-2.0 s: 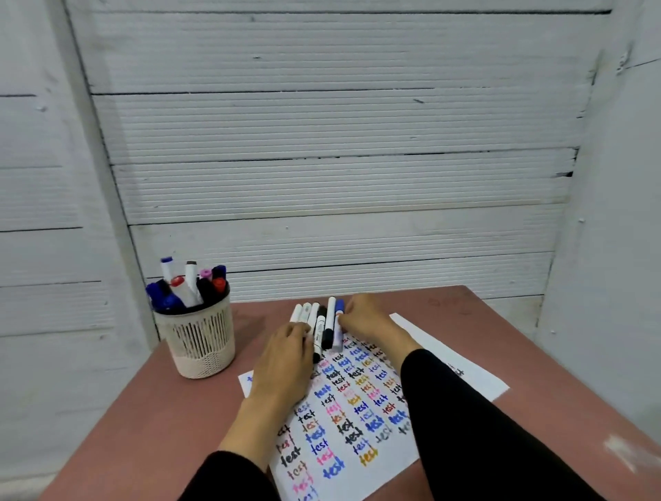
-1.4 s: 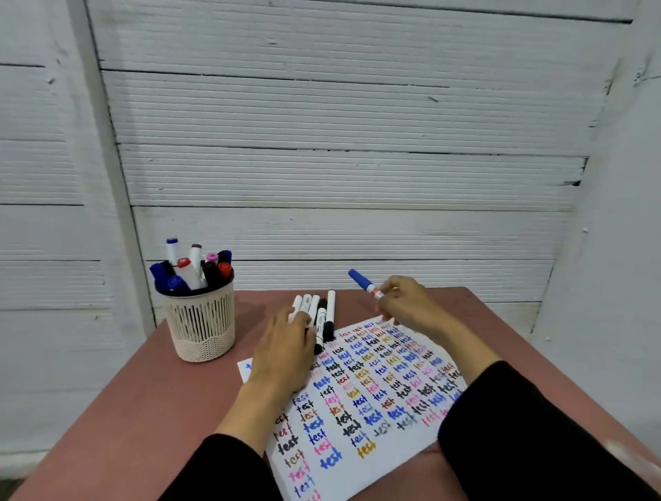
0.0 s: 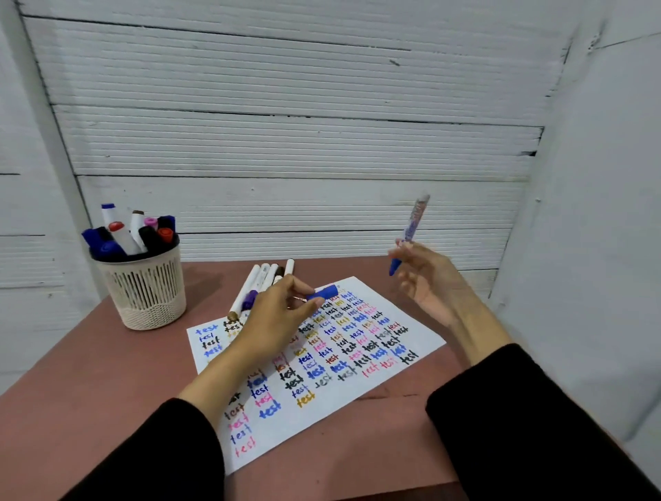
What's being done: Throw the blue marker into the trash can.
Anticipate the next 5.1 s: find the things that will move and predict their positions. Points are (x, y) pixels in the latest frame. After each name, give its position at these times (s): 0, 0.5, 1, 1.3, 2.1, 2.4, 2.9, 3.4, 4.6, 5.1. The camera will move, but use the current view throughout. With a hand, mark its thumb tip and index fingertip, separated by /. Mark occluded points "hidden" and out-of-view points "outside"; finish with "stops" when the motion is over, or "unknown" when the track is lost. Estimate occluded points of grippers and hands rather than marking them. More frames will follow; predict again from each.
blue marker: (410, 233) (424, 295) (423, 294) (422, 294) (425, 292) (432, 289) (451, 281) (388, 271) (311, 290) (315, 279)
blue marker cap: (324, 293) (316, 292) (317, 292) (318, 292) (318, 293) (318, 294) (320, 295) (299, 283) (281, 290) (287, 277)
left hand: (322, 296)/(315, 295) (316, 295)/(321, 294) (318, 297)/(322, 295) (318, 297)/(322, 297) (319, 298)/(322, 300) (319, 299)/(322, 301) (319, 300)/(323, 298) (293, 286)/(297, 279) (265, 269)/(271, 307) (275, 264)/(279, 287)
right hand: (400, 245)/(397, 246) (383, 295)/(401, 303) (399, 310)/(422, 310) (401, 310)/(422, 311) (406, 306)/(426, 305) (411, 306)/(429, 302) (410, 273)/(423, 290) (375, 262)/(367, 274) (316, 287)/(316, 287) (322, 280)/(327, 287)

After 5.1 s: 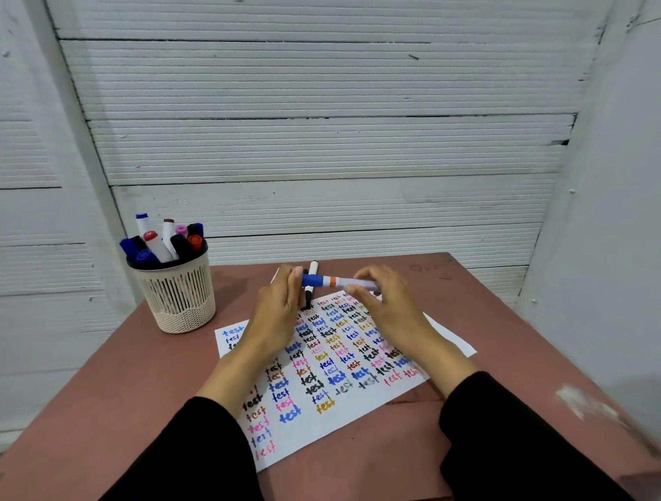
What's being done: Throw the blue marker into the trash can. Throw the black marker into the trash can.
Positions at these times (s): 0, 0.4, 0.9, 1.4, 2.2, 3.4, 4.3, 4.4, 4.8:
blue marker: (339, 282) (404, 269) outside outside hidden hidden hidden hidden hidden
blue marker cap: (311, 280) (362, 267) (610, 317) outside hidden hidden hidden hidden hidden
black marker with plain white barrel: (311, 273) (311, 273) (311, 273) (311, 273) (311, 273) (311, 273) (331, 271) (328, 269) (273, 280)
black marker cap: (308, 301) (308, 301) (308, 301) (308, 301) (308, 301) (308, 301) (365, 282) (364, 282) (298, 312)
left hand: (299, 268)/(304, 290) (358, 265)/(365, 262) (591, 320)/(590, 315) (586, 351)/(559, 359) (575, 346)/(561, 361) (266, 291)/(267, 300) (284, 281)/(291, 270) (295, 291)/(303, 276) (260, 253)/(279, 261)
right hand: (346, 282)/(351, 289) (429, 271)/(433, 269) outside outside outside (315, 278)/(319, 288) (357, 275)/(355, 277) (355, 273)/(355, 276) (349, 259)/(342, 292)

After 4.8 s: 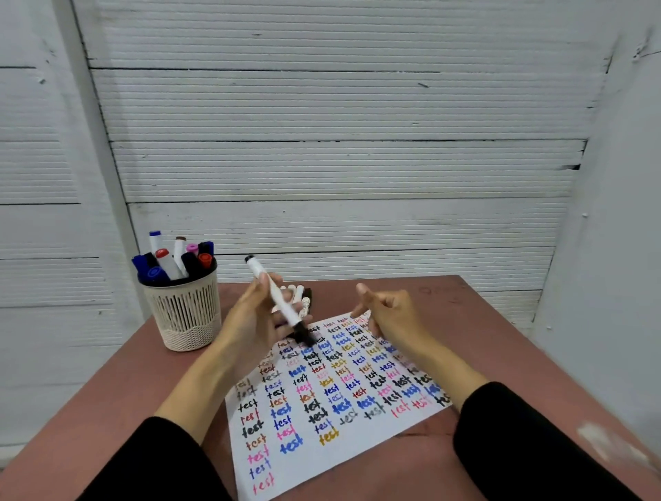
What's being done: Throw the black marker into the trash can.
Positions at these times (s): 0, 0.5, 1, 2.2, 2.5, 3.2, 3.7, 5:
black marker with plain white barrel: (280, 301) (320, 320) (324, 320) (330, 331) (317, 326) (372, 349) (462, 285) (459, 318)
black marker cap: (304, 335) (302, 325) (300, 315) (309, 328) (304, 322) (306, 308) (348, 314) (354, 325)
left hand: (268, 274)/(287, 282) (330, 327)/(322, 311) (290, 291)/(282, 335) (298, 298)/(289, 339) (290, 294)/(294, 323) (300, 286)/(303, 322) (351, 313)/(352, 325) (363, 323)/(360, 332)
right hand: (357, 281)/(349, 315) (337, 306)/(338, 314) (324, 316)/(321, 316) (318, 330)/(318, 339) (311, 325)/(322, 325) (337, 313)/(340, 330) (419, 273)/(422, 283) (432, 343)/(453, 352)

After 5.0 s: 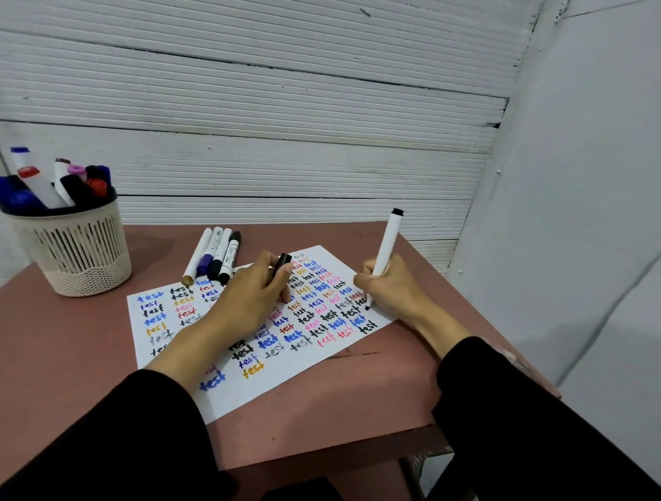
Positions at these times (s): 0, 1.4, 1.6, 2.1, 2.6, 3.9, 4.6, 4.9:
black marker with plain white barrel: (384, 255) (383, 251) (410, 245) (326, 209) (290, 213) (227, 233) (234, 239) (259, 237)
black marker cap: (282, 262) (283, 262) (282, 262) (231, 231) (220, 224) (187, 223) (201, 228) (216, 233)
left hand: (291, 261)/(289, 271) (293, 261)/(289, 272) (292, 261)/(289, 271) (236, 230)/(230, 224) (221, 231)/(218, 216) (181, 218)/(179, 214) (191, 218)/(190, 208) (217, 232)/(224, 226)
right hand: (359, 279)/(376, 285) (370, 266)/(381, 276) (373, 246)/(395, 261) (300, 180)/(287, 214) (295, 198)/(263, 201) (243, 236)/(245, 238) (244, 235)/(249, 258) (267, 233)/(274, 234)

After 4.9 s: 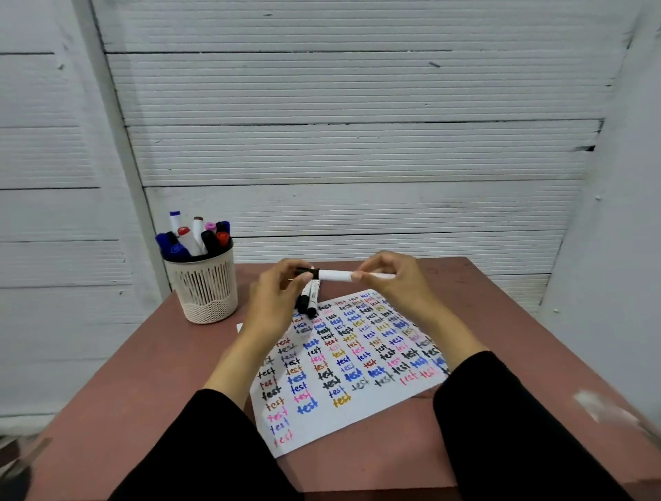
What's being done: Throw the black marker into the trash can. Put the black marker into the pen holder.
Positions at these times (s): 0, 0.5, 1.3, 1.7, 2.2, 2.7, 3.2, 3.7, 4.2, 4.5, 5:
black marker with plain white barrel: (344, 276) outside outside hidden hidden hidden hidden hidden hidden hidden hidden
black marker cap: (308, 273) (599, 315) outside hidden hidden hidden hidden hidden hidden hidden hidden
black marker with printed white barrel: (313, 296) (313, 296) (313, 296) (313, 296) (313, 296) (313, 296) (320, 294) (346, 289) (340, 303) (333, 316) (331, 319)
black marker cap: (311, 313) (311, 313) (311, 313) (311, 313) (311, 313) (311, 313) (326, 313) (325, 291) (320, 305) (314, 316) (312, 317)
left hand: (309, 272)/(314, 266) (579, 312)/(576, 311) (609, 369)/(593, 385) (607, 360)/(592, 373) (438, 286)/(434, 290) (288, 298)/(284, 287) (291, 303)/(290, 293) (314, 283)/(314, 259) (321, 289)/(316, 322) (309, 288)/(299, 324) (303, 289)/(299, 320)
right hand: (351, 273)/(357, 273) outside outside outside (530, 305)/(521, 304) (330, 282)/(330, 294) (318, 295)/(323, 294) (362, 289)/(367, 294) (332, 309)/(351, 306) (322, 316)/(328, 313) (320, 317)/(309, 304)

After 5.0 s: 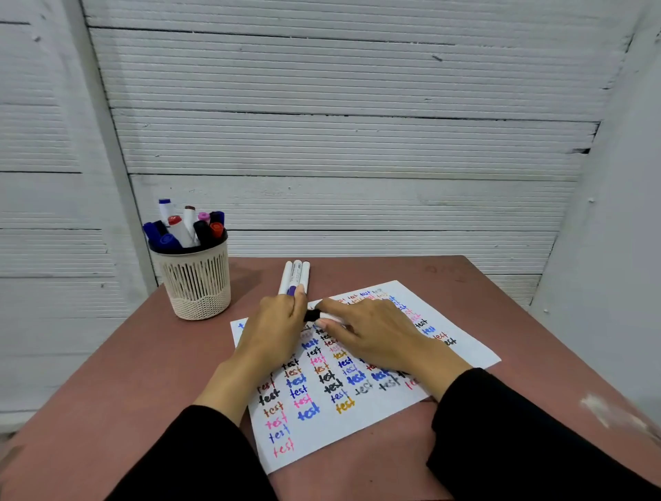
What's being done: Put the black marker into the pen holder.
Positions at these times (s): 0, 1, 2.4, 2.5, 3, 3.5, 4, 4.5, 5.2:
black marker with printed white barrel: (330, 317) (468, 268) (435, 288) (436, 287) (438, 284) (440, 285) (441, 285) (439, 284) (457, 279)
black marker cap: (311, 315) (359, 297) (337, 294) stops
left hand: (301, 285)/(296, 317) (395, 331)/(363, 300) (371, 326)/(336, 308) (371, 325)/(337, 307) (370, 325)/(336, 309) (370, 325)/(336, 309) (370, 325)/(335, 307) (369, 326)/(336, 307) (367, 318)/(334, 311)
right hand: (319, 316)/(307, 301) (453, 247)/(431, 267) (410, 311)/(430, 315) (413, 308)/(431, 312) (417, 307)/(435, 310) (419, 307)/(436, 308) (419, 305)/(436, 308) (418, 305)/(434, 306) (415, 278)/(440, 290)

